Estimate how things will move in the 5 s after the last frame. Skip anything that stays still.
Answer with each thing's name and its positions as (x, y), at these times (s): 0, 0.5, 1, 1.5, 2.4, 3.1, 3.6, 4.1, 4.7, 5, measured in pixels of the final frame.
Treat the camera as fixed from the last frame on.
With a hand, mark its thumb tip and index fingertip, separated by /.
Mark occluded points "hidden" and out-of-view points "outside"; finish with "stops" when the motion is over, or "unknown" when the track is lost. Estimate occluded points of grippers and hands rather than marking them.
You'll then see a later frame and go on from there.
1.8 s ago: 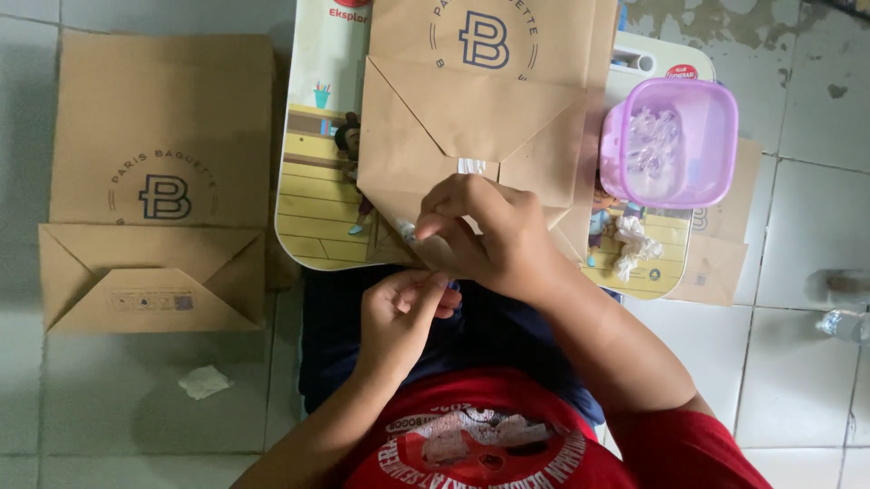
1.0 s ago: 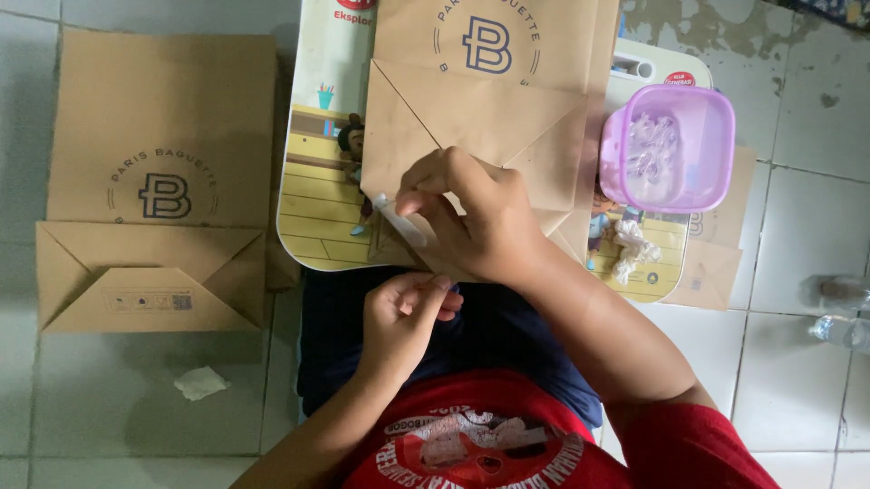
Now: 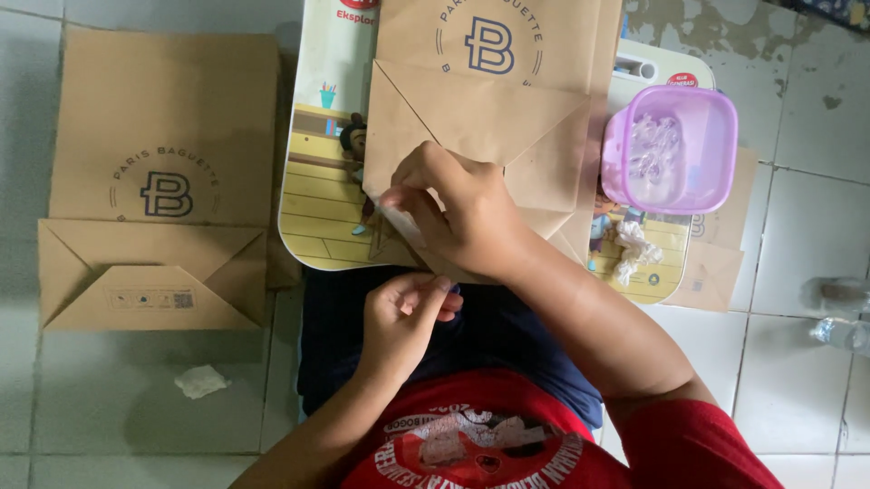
thin wooden glue applicator stick: (381, 202) (415, 232) (418, 229) (432, 250) (425, 249) (429, 240) (397, 202) (403, 219) (428, 247) (389, 196)
right hand: (389, 185)/(409, 193) (402, 193)/(419, 205) (417, 208)/(435, 216) (425, 220)/(443, 231) (428, 236)/(442, 243) (431, 234)/(449, 237) (404, 214)/(419, 215) (404, 206)/(418, 213) (420, 227)/(436, 232) (398, 197)/(421, 203)

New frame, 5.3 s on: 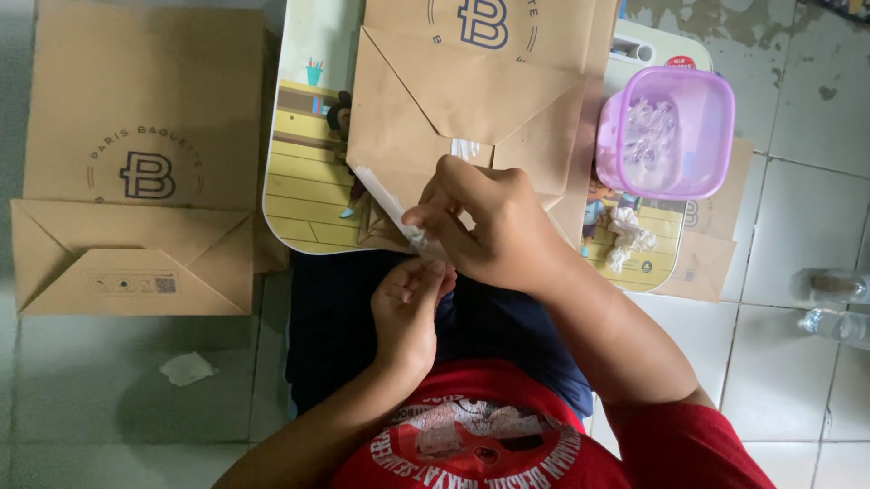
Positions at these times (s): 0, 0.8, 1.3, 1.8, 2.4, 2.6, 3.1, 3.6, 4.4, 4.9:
thin wooden glue applicator stick: (420, 234) (405, 206) (406, 218) (377, 171) (405, 203) (415, 216) (393, 183) (439, 247) (718, 137) (696, 121)
left hand: (443, 264)/(442, 264) (444, 265)/(445, 264) (444, 265)/(445, 264) (443, 266)/(445, 263) (441, 266)/(444, 265) (443, 266)/(445, 266) (442, 267)/(444, 265) (441, 265)/(442, 265) (424, 271)/(434, 265) (416, 269)/(423, 267)
right hand: (410, 205)/(429, 212) (414, 197)/(427, 204) (417, 202)/(428, 210) (394, 182)/(416, 189) (418, 202)/(436, 209) (423, 204)/(438, 212) (410, 187)/(420, 196) (450, 229)/(462, 234) (770, 125)/(782, 139) (732, 105)/(744, 116)

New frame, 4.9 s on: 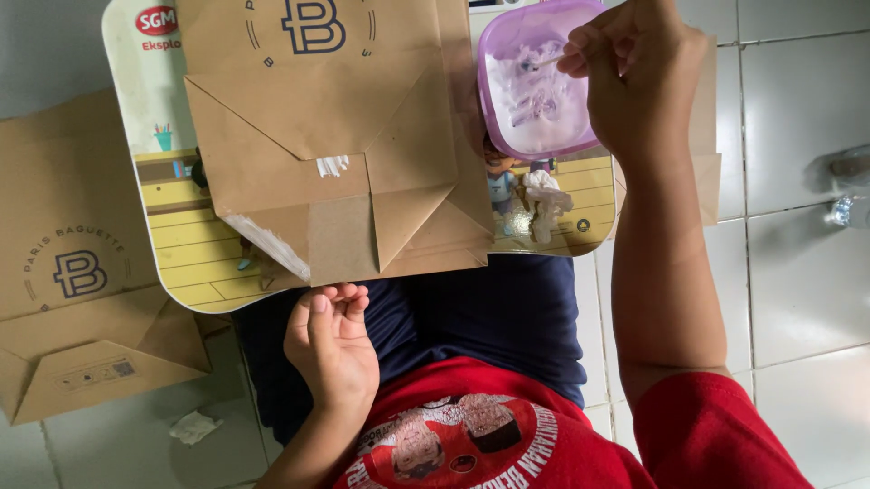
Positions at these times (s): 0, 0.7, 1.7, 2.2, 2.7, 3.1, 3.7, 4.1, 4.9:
thin wooden glue applicator stick: (552, 61) (539, 107) (350, 248) (292, 270) (328, 266) (280, 267) (308, 278) (319, 277) (331, 259)
right hand: (585, 31)/(597, 41) (570, 45)/(597, 62) (374, 195)/(395, 187) (284, 230)/(306, 232) (280, 223)/(296, 223) (276, 222)/(296, 228) (343, 234)/(324, 247) (316, 239)/(306, 248) (319, 207)/(296, 221)

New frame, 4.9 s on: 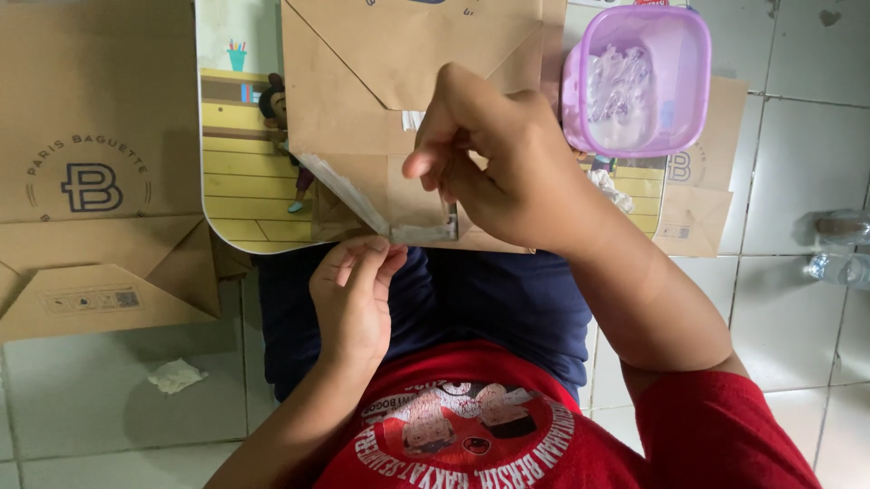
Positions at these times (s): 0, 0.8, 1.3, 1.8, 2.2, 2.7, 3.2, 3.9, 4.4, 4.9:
thin wooden glue applicator stick: (447, 208) (414, 214) (413, 215) (413, 207) (430, 217) (442, 224) (458, 225) (454, 232) (410, 229) (460, 213)
right hand: (441, 153)/(430, 160) (429, 182)/(438, 190) (450, 178)/(435, 194) (424, 174)/(446, 178) (466, 182)/(478, 183) (484, 203)/(492, 190) (440, 189)/(459, 195) (404, 219)/(425, 203) (411, 217)/(423, 203) (469, 185)/(471, 169)

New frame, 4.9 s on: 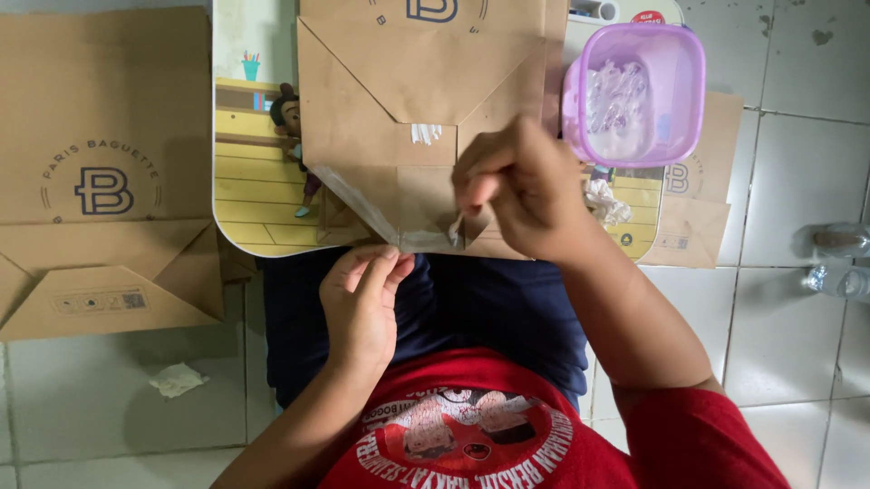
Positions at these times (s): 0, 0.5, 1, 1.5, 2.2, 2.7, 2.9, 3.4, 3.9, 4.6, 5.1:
thin wooden glue applicator stick: (461, 219) (468, 222) (453, 227) (555, 147) (658, 67) (652, 101) (693, 104) (526, 200) (542, 177) (527, 190) (540, 176)
left hand: (394, 250)/(393, 253) (392, 250)/(391, 253) (391, 251)/(390, 256) (389, 251)/(390, 254) (373, 254)/(377, 260) (368, 254)/(369, 256) stops
right hand: (470, 192)/(472, 177) (479, 200)/(479, 187) (476, 211)/(469, 196) (583, 149)/(562, 155) (688, 77)/(704, 95) (719, 87)/(737, 89) (824, 55)/(796, 93) (602, 146)/(596, 158) (607, 155)/(608, 165) (574, 182)/(587, 196) (578, 170)/(602, 186)

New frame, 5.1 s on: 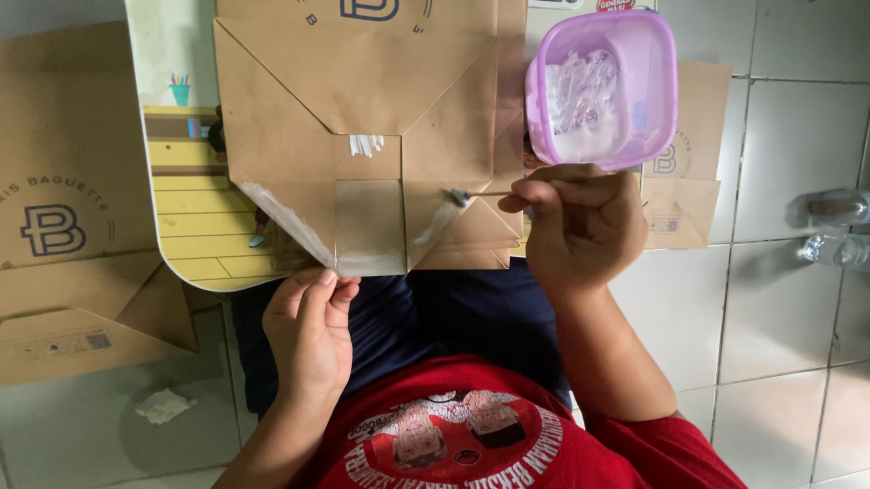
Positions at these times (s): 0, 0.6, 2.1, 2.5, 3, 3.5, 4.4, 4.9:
thin wooden glue applicator stick: (492, 194) (479, 202) (475, 238) (464, 243) (473, 246) (487, 222) (493, 223) (441, 275)
right hand: (531, 187)/(559, 201) (500, 213)/(527, 224) (507, 275)/(493, 283) (519, 230)/(544, 244) (516, 246)/(549, 255) (511, 267)/(544, 291) (505, 257)/(545, 283) (473, 303)/(486, 312)

